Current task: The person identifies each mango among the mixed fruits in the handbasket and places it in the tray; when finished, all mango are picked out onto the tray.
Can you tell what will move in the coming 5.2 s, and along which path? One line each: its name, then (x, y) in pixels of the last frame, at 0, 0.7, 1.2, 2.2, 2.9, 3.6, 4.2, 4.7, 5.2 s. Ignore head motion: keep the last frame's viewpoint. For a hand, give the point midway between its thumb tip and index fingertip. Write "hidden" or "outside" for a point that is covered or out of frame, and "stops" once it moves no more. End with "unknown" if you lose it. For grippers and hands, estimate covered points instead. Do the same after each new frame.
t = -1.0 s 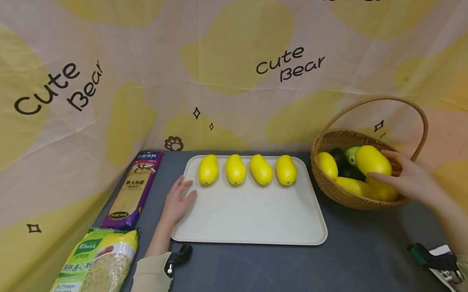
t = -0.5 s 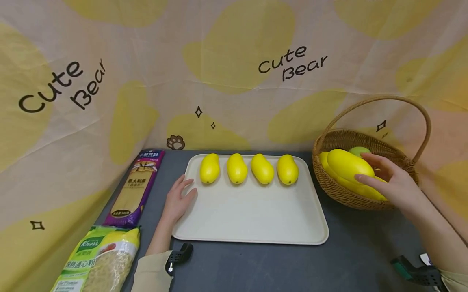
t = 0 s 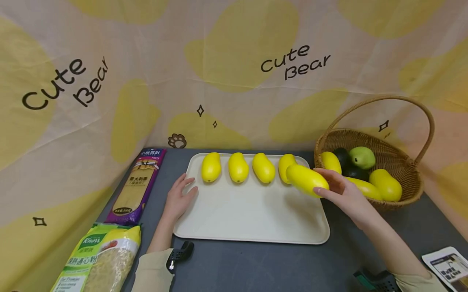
yellow mango: (307, 180) (247, 200) (222, 204) (207, 212) (205, 216) stops
right hand: (313, 179) (249, 197) (221, 203) (201, 213) (201, 216) (201, 216) (208, 212) (245, 200) (307, 182)

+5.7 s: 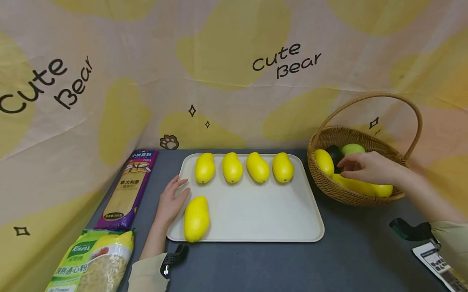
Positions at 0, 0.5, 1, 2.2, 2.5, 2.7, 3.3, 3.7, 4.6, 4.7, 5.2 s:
yellow mango: (354, 186) (351, 185) (354, 184) (327, 159) (290, 175) (270, 185) (243, 208) (237, 213) (234, 217) stops
right hand: (338, 173) (349, 183) (348, 182) (329, 151) (293, 164) (273, 175) (244, 191) (236, 195) (231, 200) stops

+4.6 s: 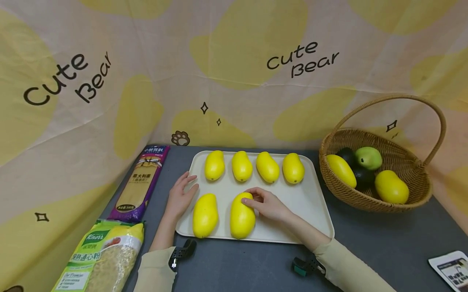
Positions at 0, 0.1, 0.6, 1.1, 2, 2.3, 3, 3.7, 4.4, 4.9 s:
right hand: (240, 198) (240, 199) (240, 199) (240, 199) (248, 193) (265, 187) (329, 157) (333, 159) (336, 167) (340, 157)

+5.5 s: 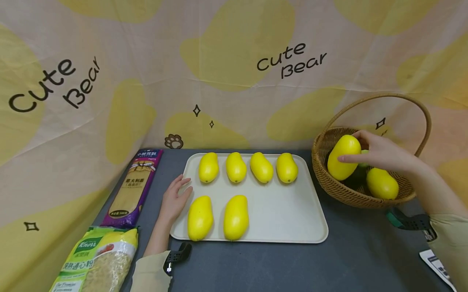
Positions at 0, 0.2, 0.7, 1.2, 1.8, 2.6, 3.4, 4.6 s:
yellow mango: (344, 157) (341, 152) (301, 184) (280, 210) (274, 217) (267, 217) stops
right hand: (343, 149) (341, 144) (299, 171) (273, 196) (261, 198) (255, 201) (256, 200) (292, 189)

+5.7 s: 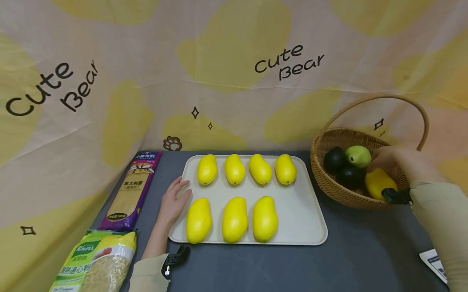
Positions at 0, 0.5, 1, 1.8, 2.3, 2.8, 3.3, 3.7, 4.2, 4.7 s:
yellow mango: (381, 184) (380, 179) (380, 174) (347, 156) (320, 182) (305, 203) (299, 213) (298, 218) stops

